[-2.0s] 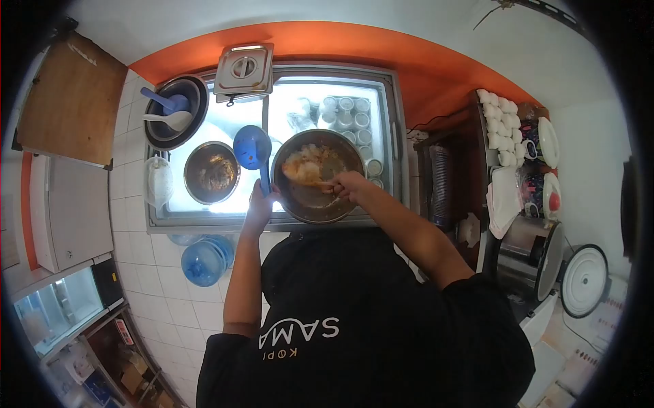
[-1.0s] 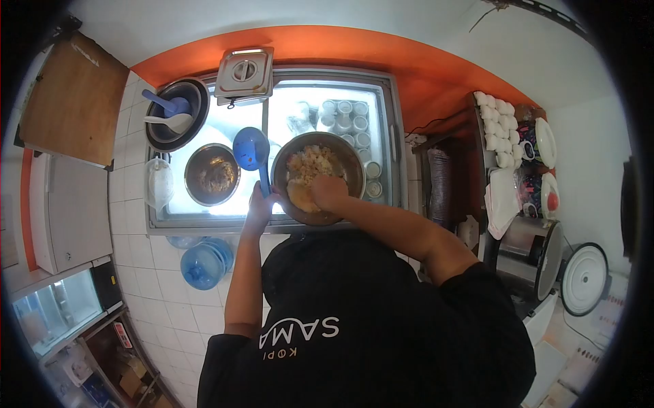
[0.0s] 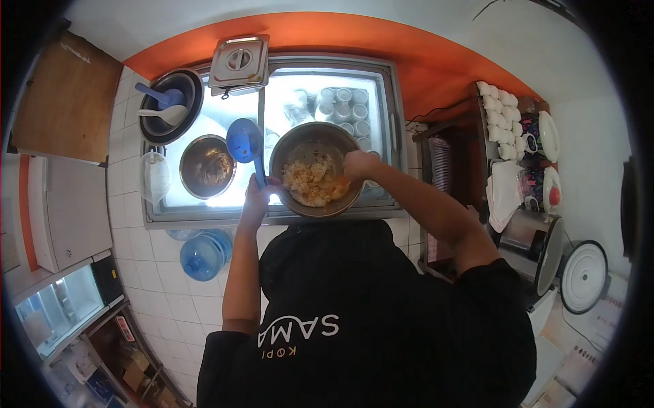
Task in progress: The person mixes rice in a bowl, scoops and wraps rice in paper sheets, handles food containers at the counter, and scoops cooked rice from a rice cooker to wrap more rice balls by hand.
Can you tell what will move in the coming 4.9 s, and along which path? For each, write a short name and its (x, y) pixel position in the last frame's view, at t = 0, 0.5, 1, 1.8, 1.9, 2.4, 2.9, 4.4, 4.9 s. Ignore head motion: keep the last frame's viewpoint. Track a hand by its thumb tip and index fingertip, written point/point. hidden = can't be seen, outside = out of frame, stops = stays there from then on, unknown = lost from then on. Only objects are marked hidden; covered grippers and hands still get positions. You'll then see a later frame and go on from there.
orange rice paddle: (340, 187) (322, 157) (303, 164) (308, 176) (311, 170) (342, 159) (320, 164) (318, 154) (316, 183)
right hand: (347, 172)/(351, 169) (344, 162)/(344, 170) (318, 164)/(322, 166) (328, 180)/(328, 180) (331, 175)/(334, 176) (354, 164)/(357, 164) (344, 170)/(339, 177) (336, 165)/(334, 172) (330, 171)/(335, 171)

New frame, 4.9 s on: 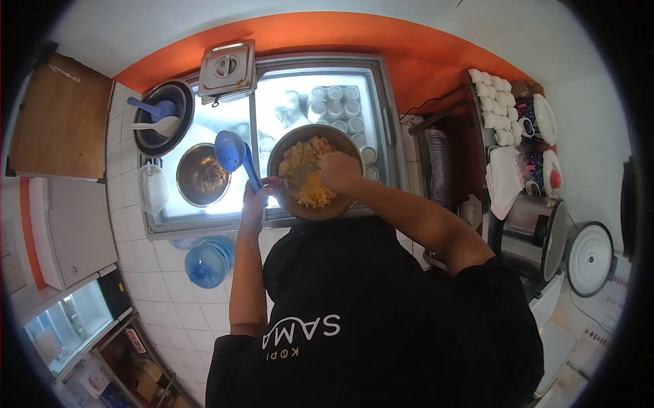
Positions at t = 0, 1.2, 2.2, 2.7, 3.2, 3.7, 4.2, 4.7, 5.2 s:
blue plastic scoop: (234, 155) (230, 160) (232, 159) (233, 157) (233, 158) (231, 156) (232, 158) (262, 148) (308, 156)
orange rice paddle: (312, 184) (295, 175) (316, 157) (322, 170) (332, 155) (301, 184) (303, 181) (324, 162) (313, 152)
portion of yellow seasoned rice: (308, 171) (308, 171) (308, 171) (308, 171) (308, 171) (308, 171) (308, 171) (308, 171) (322, 146)
left hand: (269, 189)/(269, 178) (270, 190)/(271, 181) (271, 190)/(272, 180) (271, 190)/(273, 179) (268, 190)/(270, 179) (269, 188)/(271, 178) (270, 189)/(269, 179) (274, 183)/(270, 181) (300, 183)/(302, 192)
right hand: (324, 170)/(329, 171) (316, 168)/(318, 172) (338, 161)/(336, 169) (335, 162)/(341, 163) (345, 160)/(350, 157) (332, 178)/(331, 175) (322, 187)/(329, 187) (341, 164)/(341, 165) (335, 172)/(328, 158)

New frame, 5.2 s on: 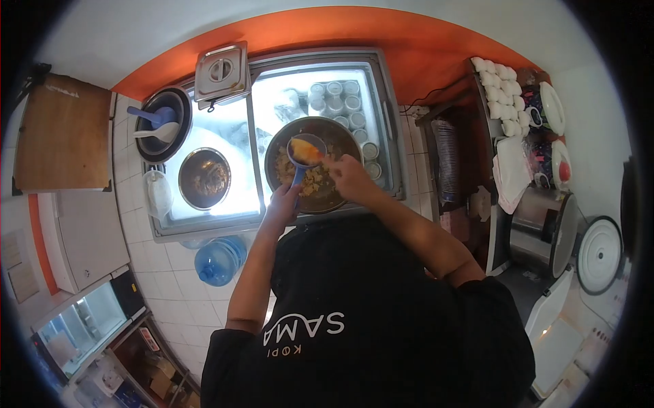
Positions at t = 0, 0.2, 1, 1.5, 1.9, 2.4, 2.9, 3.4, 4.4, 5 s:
blue plastic scoop: (305, 156) (293, 157) (267, 154) (268, 154) (260, 153) (304, 159) (275, 154) (264, 150) (257, 150) (304, 157)
orange rice paddle: (309, 152) (317, 137) (316, 156) (332, 182) (302, 168) (309, 156) (319, 135) (330, 140) (305, 157) (309, 154)
portion of yellow seasoned rice: (306, 152) (295, 154) (268, 149) (266, 150) (258, 148) (308, 155) (285, 151) (266, 148) (251, 148) (309, 153)
left hand: (297, 184)/(300, 193) (286, 185)/(289, 193) (266, 183)/(272, 183) (267, 186)/(273, 186) (264, 187)/(269, 186) (294, 185)/(295, 194) (271, 184)/(275, 187) (264, 183)/(269, 181) (258, 183)/(264, 181) (296, 182)/(295, 190)
right hand: (331, 172)/(324, 158) (343, 158)/(333, 149) (338, 156)/(325, 153) (338, 180)/(349, 175) (317, 172)/(320, 174) (327, 177)/(320, 164) (333, 138)/(336, 141) (342, 147)/(334, 141) (323, 161)/(325, 164) (329, 177)/(318, 162)

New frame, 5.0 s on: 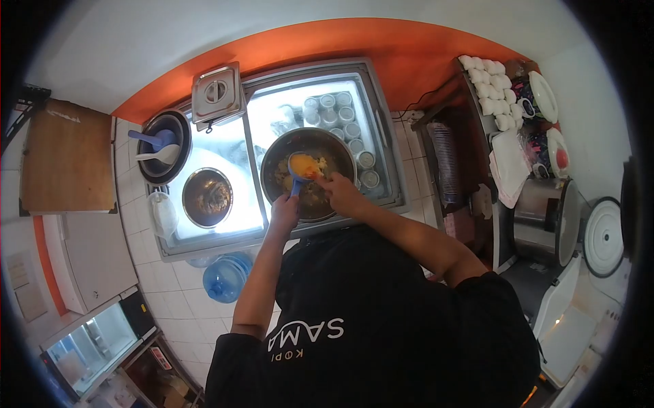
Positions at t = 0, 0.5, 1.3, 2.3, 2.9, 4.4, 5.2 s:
blue plastic scoop: (301, 171) (279, 169) (254, 170) (250, 170) (291, 171) (298, 181) (257, 175)
orange rice paddle: (307, 167) (321, 167) (287, 191) (286, 174) (302, 159) (306, 170) (311, 171)
portion of yellow seasoned rice: (304, 166) (280, 164) (255, 165) (251, 165) (294, 167) (300, 176) (257, 171)
left hand: (296, 196)/(296, 203) (274, 202)/(276, 205) (253, 203)/(260, 203) (253, 200)/(260, 197) (280, 200)/(283, 205) (286, 208)/(289, 211) (261, 209)/(263, 209)
right hand: (327, 189)/(315, 175) (333, 176)/(327, 169) (300, 191)/(306, 195) (298, 173)/(302, 175) (328, 183)/(321, 166) (330, 171)/(336, 179) (332, 176)/(337, 177)

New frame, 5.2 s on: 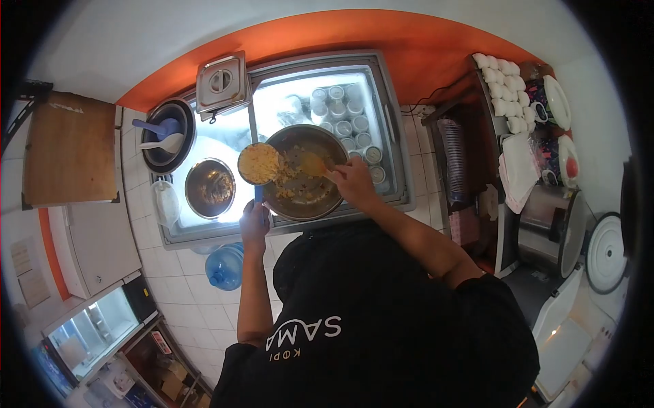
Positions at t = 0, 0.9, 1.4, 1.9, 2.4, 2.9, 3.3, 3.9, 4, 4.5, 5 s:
large steel mixing bowl: (302, 172) (246, 170) (196, 192) stops
blue plastic scoop: (260, 168) (168, 245) (180, 240) (325, 136) (522, 166) (532, 167) (527, 131) (188, 198) (183, 196) hidden hidden
orange rice paddle: (315, 165) (250, 153) (250, 153) hidden hidden hidden hidden hidden hidden hidden hidden
portion of yellow seasoned rice: (260, 163) (166, 240) (177, 235) (317, 132) (509, 161) (515, 161) stops
left hand: (262, 203)/(265, 203) (194, 267)/(198, 258) (202, 268)/(209, 258) (324, 175)/(326, 172) (511, 176)/(508, 178) (518, 172)/(528, 162) (514, 153)/(516, 136) (209, 207)/(186, 211) (202, 202)/(176, 204) (498, 136)/(501, 133) (526, 149)/(531, 150)
right hand: (336, 172)/(341, 173) (299, 168)/(300, 162) (230, 194)/(235, 187) (424, 168)/(420, 167) (503, 230)/(499, 228) (507, 245)/(504, 243) (505, 227)/(501, 225) (490, 190)/(484, 189) (489, 193)/(484, 192) (504, 212)/(499, 218) (504, 245)/(500, 244)

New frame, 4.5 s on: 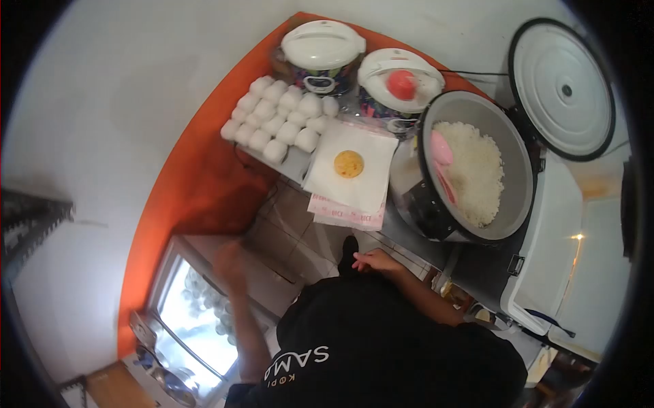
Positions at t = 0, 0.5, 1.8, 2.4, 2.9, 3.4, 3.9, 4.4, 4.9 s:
portion of yellow seasoned rice: (348, 164) (348, 164) (344, 172) (338, 180) hidden hidden hidden hidden hidden
left hand: (236, 252)/(235, 245) (341, 142)/(351, 131) (338, 153)/(342, 152) (323, 153)/(326, 137) (316, 152)/(323, 161) (338, 169)/(343, 163) (332, 149)/(334, 147) (334, 151)/(336, 151) (325, 158)/(329, 154)
right hand: (355, 258)/(358, 266) (409, 263)/(404, 264) (349, 146)/(347, 132) (353, 186)/(352, 166) (338, 185)/(345, 173) (349, 173)/(353, 173) (362, 164)/(363, 162) (364, 169)/(366, 168) (363, 172)/(364, 168)

